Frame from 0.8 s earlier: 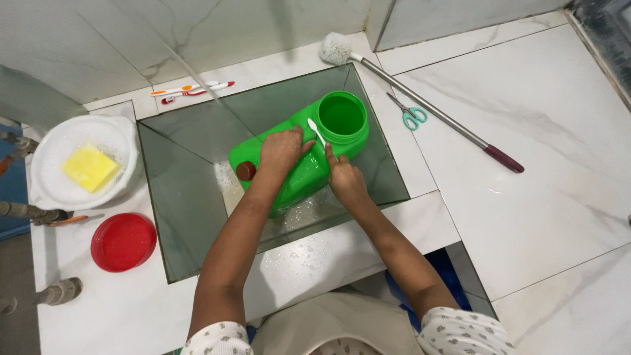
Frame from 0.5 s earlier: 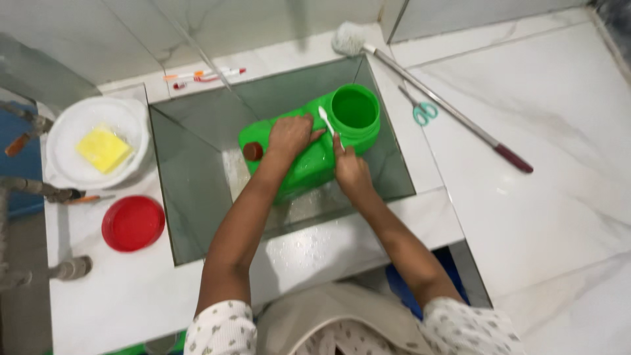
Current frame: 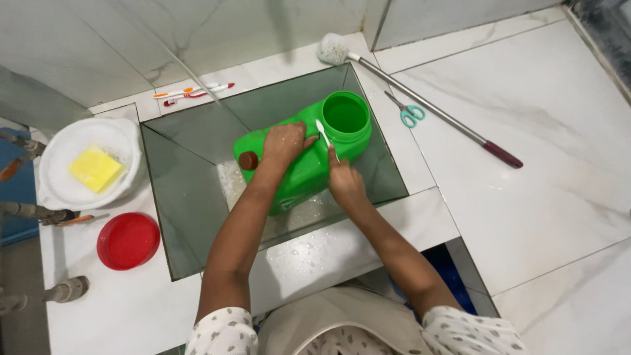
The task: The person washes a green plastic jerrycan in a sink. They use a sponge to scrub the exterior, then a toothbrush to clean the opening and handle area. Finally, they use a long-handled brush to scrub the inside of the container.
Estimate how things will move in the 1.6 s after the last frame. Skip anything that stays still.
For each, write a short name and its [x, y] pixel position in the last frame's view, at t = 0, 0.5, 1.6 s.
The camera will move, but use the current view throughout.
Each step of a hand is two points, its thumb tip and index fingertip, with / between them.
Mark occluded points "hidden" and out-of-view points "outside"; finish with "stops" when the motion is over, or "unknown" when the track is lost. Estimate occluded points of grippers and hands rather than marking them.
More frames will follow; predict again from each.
green plastic jerrycan: [303, 158] [285, 156] [247, 172]
white and red toothbrush: [328, 143] [357, 145] [396, 140]
left hand: [315, 138]/[296, 133] [282, 134]/[261, 137] [206, 169]/[199, 177]
right hand: [339, 175]/[334, 148] [373, 164]/[364, 143] [201, 90]/[200, 98]

